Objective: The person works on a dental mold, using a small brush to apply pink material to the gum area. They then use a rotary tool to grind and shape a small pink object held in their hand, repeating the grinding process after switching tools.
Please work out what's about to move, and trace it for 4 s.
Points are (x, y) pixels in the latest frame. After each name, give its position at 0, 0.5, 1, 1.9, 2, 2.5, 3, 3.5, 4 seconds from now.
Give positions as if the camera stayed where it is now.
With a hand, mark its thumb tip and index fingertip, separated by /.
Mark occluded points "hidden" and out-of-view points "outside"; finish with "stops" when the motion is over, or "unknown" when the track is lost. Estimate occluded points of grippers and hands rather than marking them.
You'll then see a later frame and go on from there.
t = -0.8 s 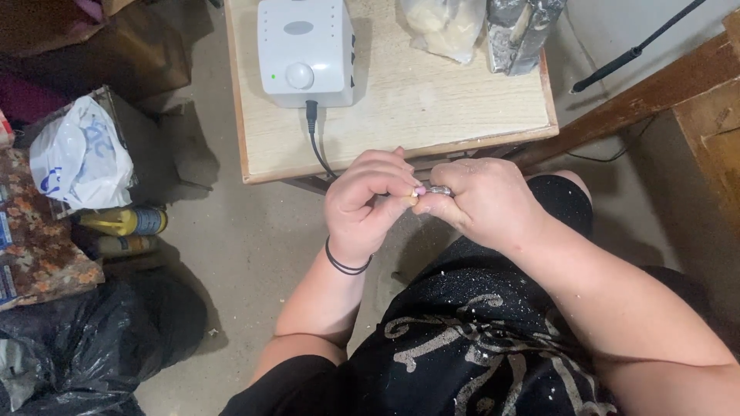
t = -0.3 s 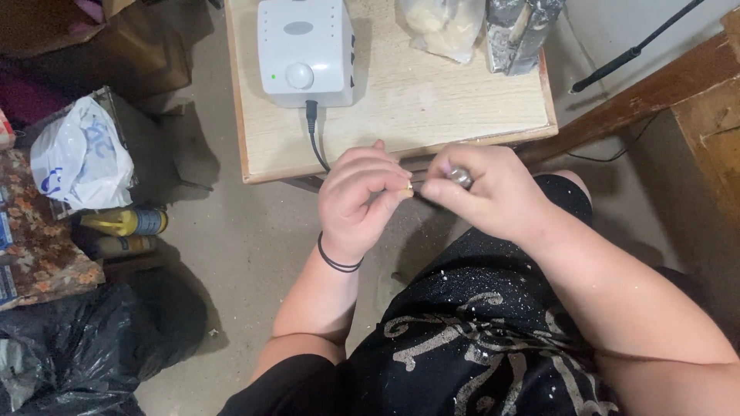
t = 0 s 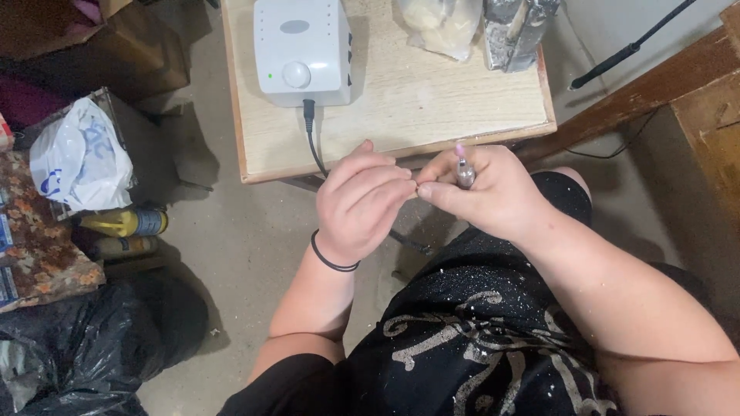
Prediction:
silver rotary handpiece with pink bit: (465, 174) (463, 184) (466, 183) (464, 204) (461, 210) (448, 219) (471, 186) (474, 175) (461, 185)
small beige dental piece: (415, 190) (426, 197) (421, 191) (418, 189) (416, 185) (409, 178) (417, 193) (420, 194) (419, 206)
left hand: (415, 184)/(415, 183) (424, 198)/(425, 194) (418, 187)/(419, 186) (418, 188)/(412, 184) (415, 186)/(408, 182) (410, 180)/(393, 176) (415, 188)/(398, 207) (413, 188)/(402, 213) (417, 200)/(387, 221)
right hand: (425, 187)/(423, 190) (437, 195)/(433, 200) (438, 188)/(436, 195) (430, 187)/(419, 188) (429, 188)/(418, 185) (432, 178)/(411, 171) (431, 185)/(423, 186) (430, 196)/(430, 198) (424, 195)/(433, 195)

